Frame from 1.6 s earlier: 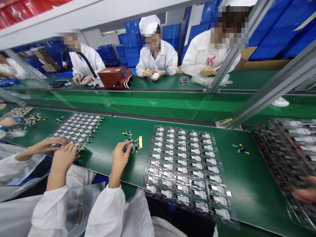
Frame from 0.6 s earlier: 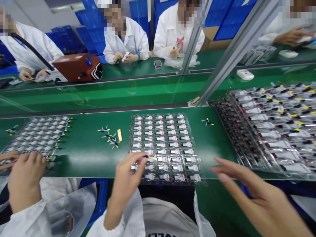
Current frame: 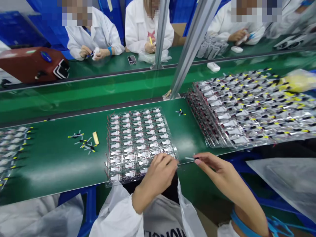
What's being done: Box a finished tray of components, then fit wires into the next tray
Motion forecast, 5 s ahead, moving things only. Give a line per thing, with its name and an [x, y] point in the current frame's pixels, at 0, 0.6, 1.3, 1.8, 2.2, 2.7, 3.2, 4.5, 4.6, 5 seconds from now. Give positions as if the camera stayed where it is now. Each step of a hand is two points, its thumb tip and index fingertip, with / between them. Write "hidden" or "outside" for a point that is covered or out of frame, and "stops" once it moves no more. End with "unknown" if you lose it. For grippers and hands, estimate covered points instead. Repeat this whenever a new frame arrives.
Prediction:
short black wire with yellow tip: [195, 159] [191, 162] [185, 164] [183, 164] [182, 164] [183, 165] [175, 161] stops
left hand: [176, 168]/[179, 164] [175, 168]/[175, 167] [178, 169]/[179, 163] [178, 169]/[178, 164] [178, 169]/[177, 164] [178, 167]/[178, 165] [178, 170]/[179, 160] [87, 157]/[88, 153] [86, 157]/[87, 154] [87, 153]/[86, 149]
right hand: [195, 161]/[193, 160] [191, 164]/[187, 164] [181, 164]/[179, 165] [179, 163]/[178, 164] [179, 163]/[178, 165] [177, 164]/[178, 165] [187, 167]/[186, 152] unknown

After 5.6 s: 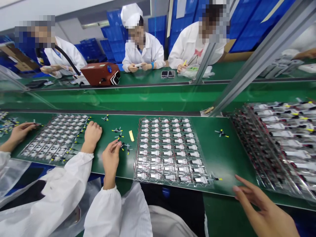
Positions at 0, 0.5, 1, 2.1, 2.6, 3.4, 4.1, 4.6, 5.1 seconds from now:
short black wire with yellow tip: [123, 145] [132, 157] [190, 183] [230, 175] [232, 173] [219, 166] [211, 164] [211, 165] [209, 165]
left hand: [121, 143]/[119, 140] [133, 151]/[130, 146] [188, 177]/[180, 173] [197, 171]/[205, 173] [197, 171]/[208, 174] [200, 172]/[209, 172] [200, 166]/[207, 158] [200, 167]/[205, 155] [201, 167]/[205, 159]
right hand: [235, 189]/[236, 180] [231, 194]/[230, 182] [194, 188]/[191, 180] [227, 173]/[221, 171] [229, 171]/[223, 169] [218, 163]/[214, 164] [207, 164]/[203, 163] [208, 165]/[204, 165] [207, 164]/[204, 166]

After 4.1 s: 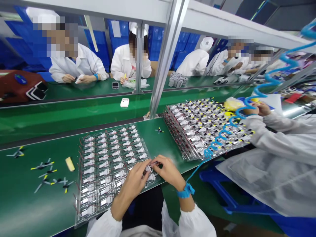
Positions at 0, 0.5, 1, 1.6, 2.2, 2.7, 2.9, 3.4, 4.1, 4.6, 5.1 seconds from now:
short black wire with yellow tip: [66, 186] [66, 186] [66, 186] [66, 186] [66, 186] [66, 186] [67, 186] [68, 188] [107, 188] [146, 185] [172, 167]
left hand: [148, 170]/[151, 160] [148, 171]/[150, 158] [149, 171]/[151, 161] [148, 171]/[153, 162] [148, 173]/[154, 164] [127, 188]/[136, 174] [72, 199]/[87, 181] [65, 192]/[71, 183] [106, 191]/[108, 178] [147, 192]/[146, 172] [140, 177]/[146, 176]
right hand: [153, 165]/[150, 166] [153, 166]/[151, 168] [152, 166]/[151, 168] [152, 168]/[152, 170] [152, 168]/[152, 171] [164, 170]/[162, 162] [165, 173]/[164, 166] [166, 169]/[167, 162] [142, 190]/[140, 177] [146, 189]/[147, 186] [166, 170]/[168, 167]

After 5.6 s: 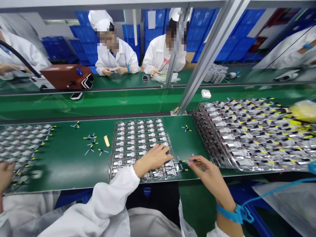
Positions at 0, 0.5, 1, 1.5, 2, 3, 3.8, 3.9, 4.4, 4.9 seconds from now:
short black wire with yellow tip: [195, 161] [191, 155] [180, 154] [180, 156] [181, 156] [180, 156] [180, 155] [180, 155] [178, 154] [179, 152]
left hand: [164, 157]/[169, 159] [169, 158]/[171, 154] [171, 159]/[171, 155] [170, 159]/[171, 155] [171, 159]/[171, 155] [170, 159]/[170, 158] [171, 159]/[170, 156] [171, 159]/[170, 157] [170, 159]/[170, 156] [168, 157]/[171, 154]
right hand: [188, 162]/[189, 162] [183, 156]/[185, 156] [174, 155]/[174, 155] [173, 156]/[172, 156] [173, 155]/[172, 156] [172, 156]/[172, 158] [173, 155]/[173, 157] [172, 155]/[172, 157] [173, 155]/[171, 153] [175, 152]/[173, 148]

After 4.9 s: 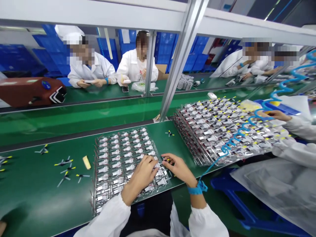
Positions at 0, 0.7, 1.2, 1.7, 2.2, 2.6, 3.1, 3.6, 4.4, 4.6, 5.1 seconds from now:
short black wire with yellow tip: [82, 176] [83, 181] [85, 174] [99, 184] [158, 172] [177, 155] [179, 153] [171, 154] [164, 157] stops
left hand: [157, 167]/[160, 163] outside/[20, 196] [83, 180]/[87, 174] [102, 184]/[98, 184] [160, 170]/[153, 166] [152, 164]/[156, 164] [155, 162]/[158, 160] [156, 161]/[157, 156] stops
right hand: [163, 161]/[161, 156] [170, 162]/[169, 159] [170, 159]/[169, 158] [176, 163]/[174, 161] [159, 176]/[157, 174] [175, 157]/[174, 156] [179, 153]/[178, 152] [169, 155]/[166, 155] [159, 157]/[157, 159] stops

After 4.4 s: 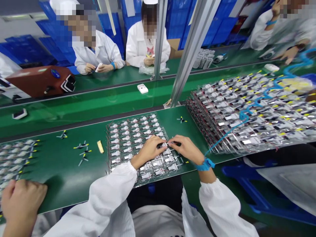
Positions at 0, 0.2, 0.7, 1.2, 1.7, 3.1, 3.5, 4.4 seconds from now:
short black wire with yellow tip: [83, 159] [83, 159] [83, 159] [83, 159] [83, 159] [83, 159] [82, 165] [171, 156]
left hand: [167, 148]/[167, 143] [167, 148]/[167, 143] [168, 148]/[168, 144] [168, 148]/[167, 144] [168, 148]/[168, 145] [113, 147]/[116, 141] [86, 164]/[88, 161] [168, 160]/[179, 150]
right hand: [169, 143]/[167, 145] [169, 143]/[167, 144] [169, 143]/[167, 145] [169, 144]/[167, 145] [168, 144]/[167, 146] [185, 143]/[182, 139] [184, 144]/[183, 142] [166, 157]/[160, 155]

